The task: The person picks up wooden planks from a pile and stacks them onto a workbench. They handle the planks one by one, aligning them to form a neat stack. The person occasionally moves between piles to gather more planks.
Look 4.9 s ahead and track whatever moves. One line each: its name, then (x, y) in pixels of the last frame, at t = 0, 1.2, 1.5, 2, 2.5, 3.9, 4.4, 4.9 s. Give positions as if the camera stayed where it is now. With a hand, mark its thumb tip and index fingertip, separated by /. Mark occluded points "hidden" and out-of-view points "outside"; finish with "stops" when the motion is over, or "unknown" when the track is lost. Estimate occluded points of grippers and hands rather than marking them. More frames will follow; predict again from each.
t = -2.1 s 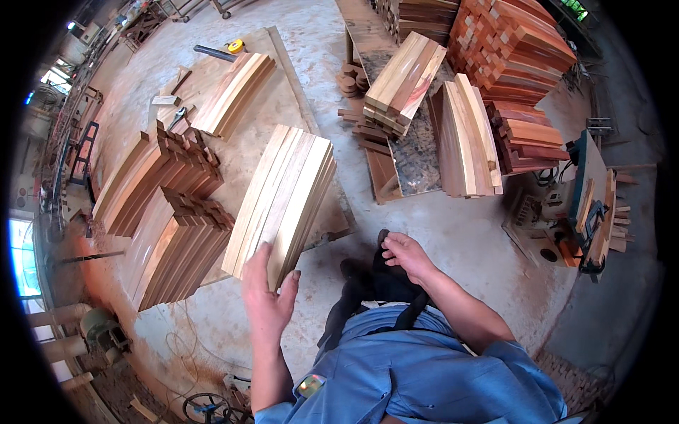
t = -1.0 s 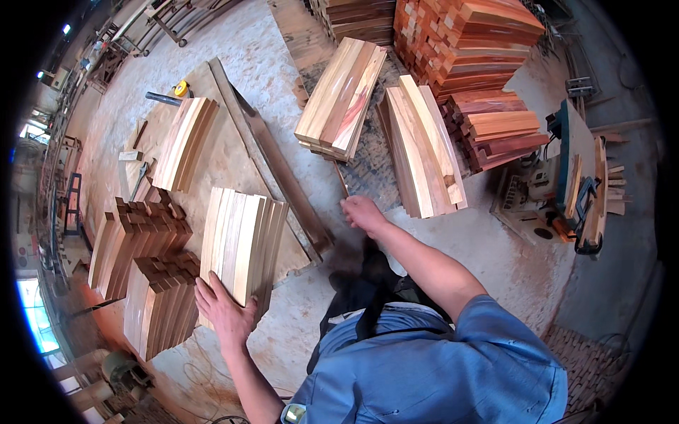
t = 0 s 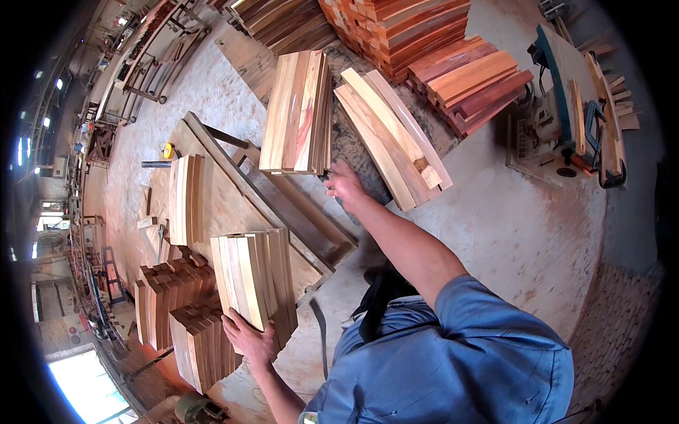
right hand: (331, 175)/(340, 160) (324, 164)/(325, 150) (325, 160)/(325, 145) (302, 252)/(301, 247) (295, 261)/(293, 256) (276, 267)/(270, 256) (274, 270)/(269, 257) (328, 282)/(325, 274)

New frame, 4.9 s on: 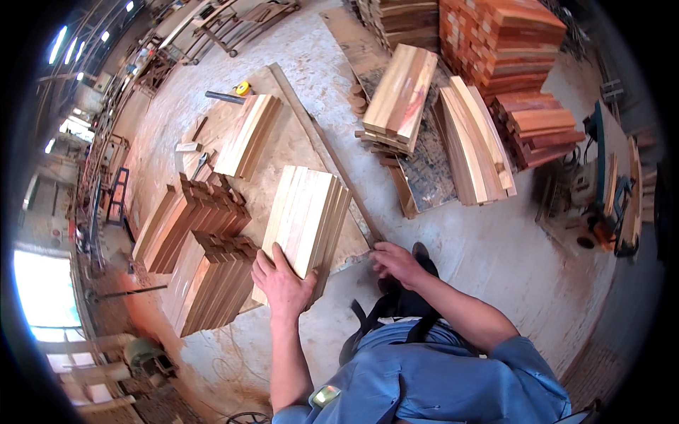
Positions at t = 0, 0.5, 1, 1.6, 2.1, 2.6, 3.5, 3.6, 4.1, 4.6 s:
stack of pale curved planks: (303, 225) (303, 225) (303, 225) (303, 225) (304, 242) (317, 237) (307, 240) (313, 239) (319, 238) (305, 212)
left hand: (310, 274)/(272, 245) (314, 271)/(273, 244) (316, 272)/(274, 242) (294, 270)/(257, 252) (258, 312)/(270, 303) (280, 271)/(293, 268) (290, 273)/(302, 272) (292, 267)/(304, 266) (305, 254)/(318, 248) (308, 237)/(313, 229)
right hand: (376, 255)/(372, 249) (446, 254)/(442, 251) (443, 252)/(438, 251) (414, 237)/(409, 239) (357, 251)/(352, 258) (347, 238)/(342, 243) (343, 237)/(336, 240) (345, 238)/(338, 239) (343, 239)/(336, 239) (330, 204)/(329, 212)

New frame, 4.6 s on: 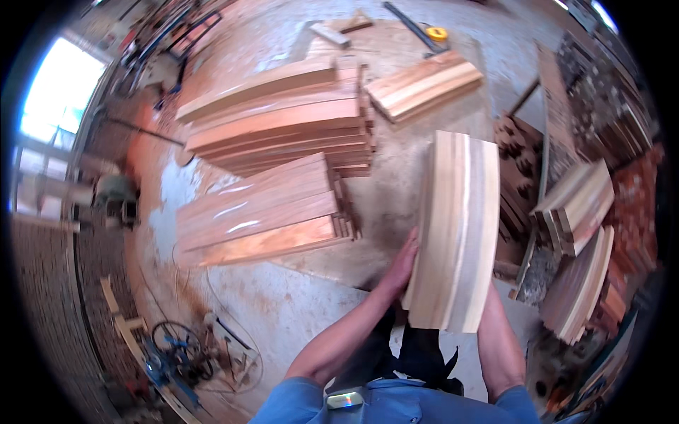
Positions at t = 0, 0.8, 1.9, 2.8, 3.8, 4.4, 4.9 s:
stack of pale curved planks: (454, 231) (472, 232) stops
silver adjustable wrench: (338, 64) (338, 64) (338, 64) (338, 64) (340, 70) (351, 71) (356, 65)
thin wooden stick: hidden hidden (308, 77) (308, 77) hidden hidden (340, 67)
black pen: hidden hidden hidden (326, 79) (326, 79) (340, 78) (344, 70)
left hand: (416, 243)/(418, 232) (335, 327)/(330, 312) (188, 251)/(194, 245) (212, 148)/(226, 139) (318, 97)/(332, 73) (331, 81)/(342, 73) (336, 71)/(348, 62)
right hand: (469, 236)/(452, 234) (575, 271)/(563, 247) (330, 303)/(335, 305) (246, 277)/(248, 278) (219, 150)/(230, 159) (218, 159)/(227, 172) (217, 169)/(226, 184)

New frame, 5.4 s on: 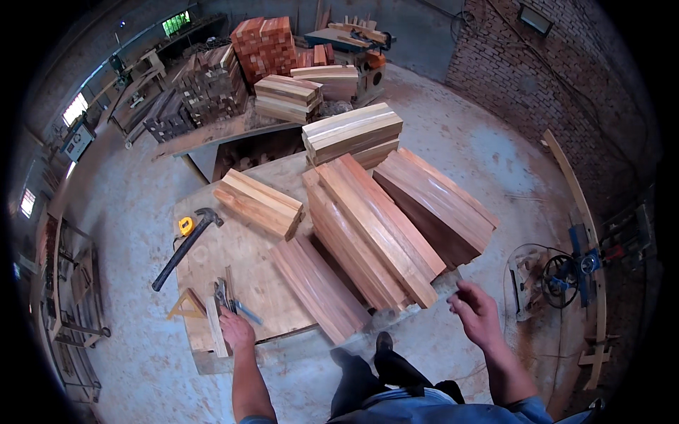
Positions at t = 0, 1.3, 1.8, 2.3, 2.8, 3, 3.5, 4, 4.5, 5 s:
small stack of pinkish planks: (320, 288) (309, 288) (315, 286) (321, 281) (308, 293) (297, 301) (292, 304) (295, 303) (301, 301) (305, 304)
tan curved plank: (378, 232) (318, 273) (321, 275) (328, 272) (319, 287) (309, 297) (303, 300) (302, 301) (294, 295) (294, 296)
silver adjustable wrench: (224, 300) (229, 313) stops
thin wooden stick: (231, 302) (237, 325) stops
left hand: (237, 318)/(219, 307) (334, 329)/(326, 320) (339, 327)/(321, 318) (346, 317)/(320, 311) (326, 333)/(302, 325) (321, 341)/(299, 331) (313, 343)/(296, 329) (316, 350)/(300, 339) (323, 325)/(279, 320) (320, 325)/(279, 317)
right hand: (452, 303)/(453, 285) (343, 312)/(353, 300) (340, 295)/(349, 283) (346, 275)/(357, 282) (335, 301)/(343, 303) (323, 311)/(336, 309) (320, 319)/(335, 309) (332, 340)/(337, 325) (435, 333)/(434, 334) (464, 342)/(462, 347)

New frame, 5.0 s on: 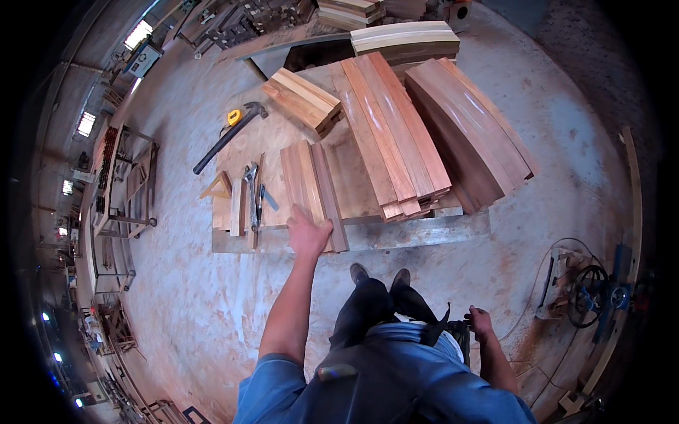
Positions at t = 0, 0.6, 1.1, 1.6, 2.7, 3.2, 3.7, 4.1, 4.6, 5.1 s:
light yellow curved plank: hidden hidden hidden hidden outside outside outside outside (547, 147) (444, 285)
left hand: (328, 224)/(292, 206) (327, 224)/(290, 207) (328, 224)/(296, 208) (328, 252)/(297, 246) (461, 145)/(451, 148) (476, 158)/(470, 169) (508, 162)/(505, 172) (539, 223)/(535, 231) (541, 285)/(537, 292) (521, 332)/(515, 337)
right hand: (471, 306)/(468, 310) (475, 306)/(471, 309) (473, 314)/(468, 317) (523, 281)/(517, 285) (488, 57)/(485, 54) outside outside outside (566, 146)/(554, 162) (467, 292)/(462, 291)

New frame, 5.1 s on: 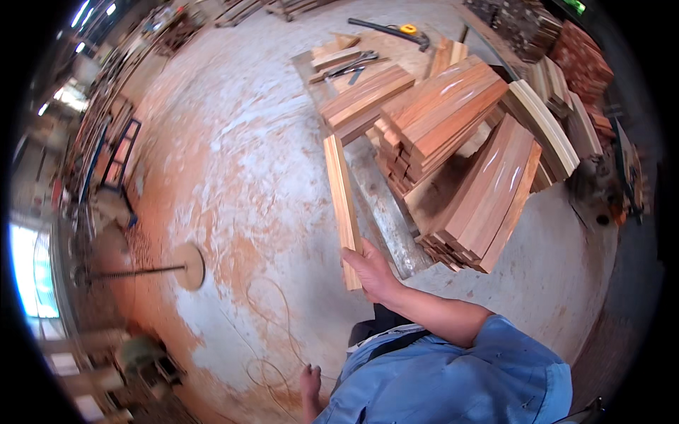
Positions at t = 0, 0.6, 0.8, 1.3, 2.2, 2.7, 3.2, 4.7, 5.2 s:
small stack of pinkish planks: (365, 103) (365, 103) (365, 103) (365, 103) (373, 89) (375, 90) (377, 98) (380, 91) (380, 86)
tan curved plank: (371, 105) (371, 105) (371, 105) (371, 105) (379, 102) (379, 103) (381, 110) (382, 100) (382, 95)
light yellow curved plank: (343, 210) (371, 135) (386, 124) (390, 105) (387, 105) (390, 107) (397, 111) (393, 109) (395, 99)
left hand: (317, 368)/(310, 365) (248, 302)/(250, 302) (218, 267)/(218, 268) (235, 208)/(236, 208) (336, 124)/(351, 116) (335, 123)/(347, 119) (346, 128)/(355, 133) (403, 73)/(415, 69) (370, 93)/(388, 87)
right hand: (343, 249)/(343, 248) (354, 157)/(362, 161) (364, 142)/(374, 148) (363, 129)/(375, 136) (356, 135)/(374, 139) (359, 128)/(376, 133) (382, 124)/(387, 138) (372, 117)/(385, 135) (377, 110)/(386, 129)

